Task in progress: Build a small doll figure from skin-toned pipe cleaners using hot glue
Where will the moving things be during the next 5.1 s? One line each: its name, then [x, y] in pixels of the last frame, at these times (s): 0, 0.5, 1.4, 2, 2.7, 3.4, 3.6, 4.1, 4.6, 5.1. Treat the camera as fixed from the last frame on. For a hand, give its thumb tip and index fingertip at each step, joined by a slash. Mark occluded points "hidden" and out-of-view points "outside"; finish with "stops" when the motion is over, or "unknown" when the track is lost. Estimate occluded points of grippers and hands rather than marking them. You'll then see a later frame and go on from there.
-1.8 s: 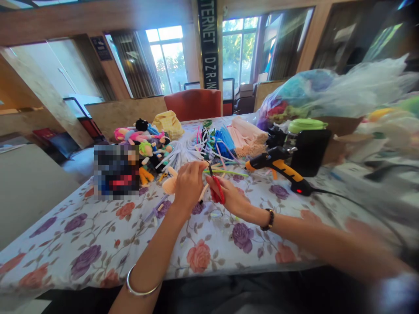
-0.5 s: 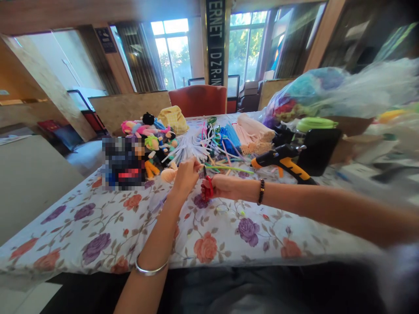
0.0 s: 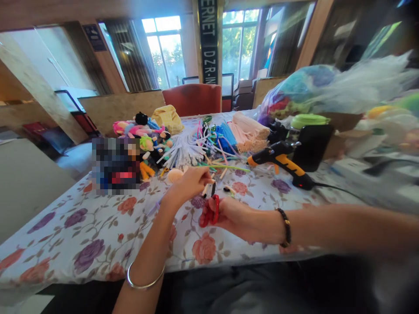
red-handled scissors: [211, 205] [217, 207] [223, 190] [226, 187] [225, 190] [225, 190] [224, 191] [227, 189] stops
peach pipe-cleaner doll: [183, 177] [192, 174] [208, 165] [193, 165] [192, 167] [193, 167] [193, 167] [210, 167] stops
left hand: [208, 179]/[208, 183] [215, 182]/[217, 186] [214, 164]/[211, 166] [213, 164]/[212, 166] [211, 168]/[213, 169] [213, 169]/[214, 171] stops
right hand: [210, 212]/[212, 209] [211, 207]/[217, 214] [216, 183]/[217, 200] [219, 177]/[218, 198] [217, 181]/[219, 201] [217, 183]/[218, 202] [215, 185]/[218, 201] [222, 178]/[219, 200] [221, 178]/[224, 205] [218, 179]/[222, 205]

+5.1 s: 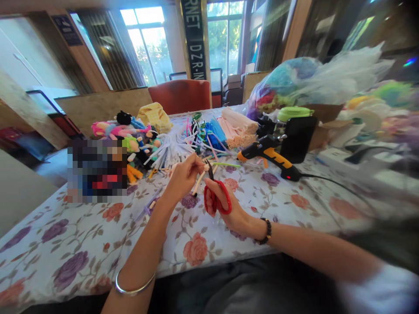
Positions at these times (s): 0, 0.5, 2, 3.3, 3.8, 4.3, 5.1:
red-handled scissors: [215, 189] [217, 186] [244, 174] hidden [238, 181] stops
peach pipe-cleaner doll: [200, 167] [199, 165] [182, 172] [188, 159] [195, 156] [183, 150] [175, 157]
left hand: [203, 167]/[201, 169] [201, 165]/[200, 167] [180, 150]/[179, 151] [180, 156]/[170, 158] [196, 160]/[196, 166] [187, 156]/[190, 160] [177, 155]/[182, 163]
right hand: [206, 179]/[211, 205] [210, 177]/[211, 197] [245, 174]/[251, 178] [193, 157]/[194, 155] [194, 145]/[197, 143] [178, 150]/[181, 140] [207, 122]/[207, 128]

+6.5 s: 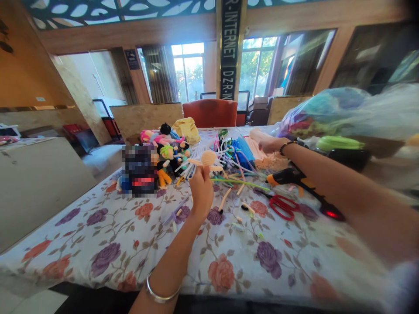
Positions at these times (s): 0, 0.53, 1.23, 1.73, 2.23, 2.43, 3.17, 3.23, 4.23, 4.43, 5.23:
peach pipe-cleaner doll: [206, 167] [202, 168] [222, 169] [225, 169] [230, 170] [231, 170] [230, 170] [230, 170] [226, 175] [225, 177] [222, 178]
peach pipe cleaner: hidden [263, 155] [239, 168] [235, 171] [238, 168] [241, 166] [239, 169] [239, 169] [232, 171] stops
left hand: [207, 167]/[211, 174] [205, 165]/[209, 172] [229, 172]/[229, 174] [230, 171]/[230, 170] [236, 176]/[231, 168] [237, 176]/[229, 167] [238, 178]/[229, 175] [237, 178]/[229, 175] [227, 172]/[228, 175] [226, 177]/[224, 178] [223, 175]/[220, 182]

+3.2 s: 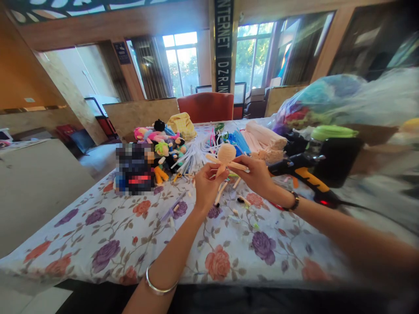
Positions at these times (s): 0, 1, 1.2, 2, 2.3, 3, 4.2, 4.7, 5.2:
peach pipe-cleaner doll: [224, 164] [220, 170] [219, 171] [215, 172] [215, 171] [222, 166] [219, 170] [215, 167] [216, 168]
black and orange hot glue gun: [301, 168] [301, 168] [301, 168] [301, 168] [301, 168] [301, 168] [301, 168] [300, 168] [302, 157]
peach pipe cleaner: [233, 163] [225, 165] [223, 168] [224, 168] [225, 164] [240, 161] [249, 169] stops
left hand: [231, 172]/[223, 170] [221, 166]/[221, 169] [220, 171]/[218, 173] [216, 170]/[213, 176] [216, 166]/[214, 174] [229, 169]/[216, 164] [224, 166]/[211, 167] [222, 170]/[210, 165] [225, 170]/[221, 165]
right hand: [230, 168]/[230, 168] [226, 169]/[226, 168] [224, 170]/[227, 170] [218, 171]/[225, 170] [218, 166]/[224, 166] [236, 158]/[233, 163] [289, 177]/[312, 183] [295, 177]/[295, 168] [288, 166]/[291, 170]

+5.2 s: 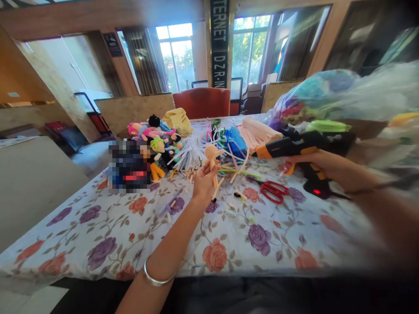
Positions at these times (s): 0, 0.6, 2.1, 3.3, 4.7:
peach pipe-cleaner doll: [213, 164] [219, 163] [226, 164] [226, 163] [213, 161]
black and orange hot glue gun: [297, 151] [271, 165] [272, 164] [273, 163] [300, 159]
left hand: [221, 165]/[217, 161] [225, 165]/[221, 160] [231, 169]/[225, 167] [228, 167]/[224, 166] [215, 166]/[215, 164]
right hand: [284, 160]/[286, 164] [256, 174]/[260, 181] [258, 172]/[264, 182] [257, 172]/[267, 181] [281, 168]/[287, 173]

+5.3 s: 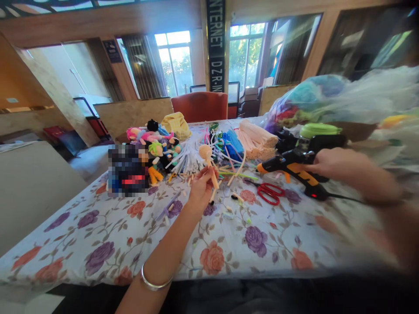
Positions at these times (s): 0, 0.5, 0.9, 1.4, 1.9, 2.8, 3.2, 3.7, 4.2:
peach pipe-cleaner doll: [209, 164] [209, 165] [210, 166] [215, 166] [225, 169] [228, 170] [230, 168] [235, 166] [239, 168]
left hand: [214, 168]/[211, 168] [214, 169]/[210, 169] [214, 170]/[211, 169] [221, 170]/[218, 170] [230, 173]/[228, 173] [232, 174]/[228, 174] [233, 174]/[228, 173] [236, 175]/[230, 173] [237, 179]/[234, 171]

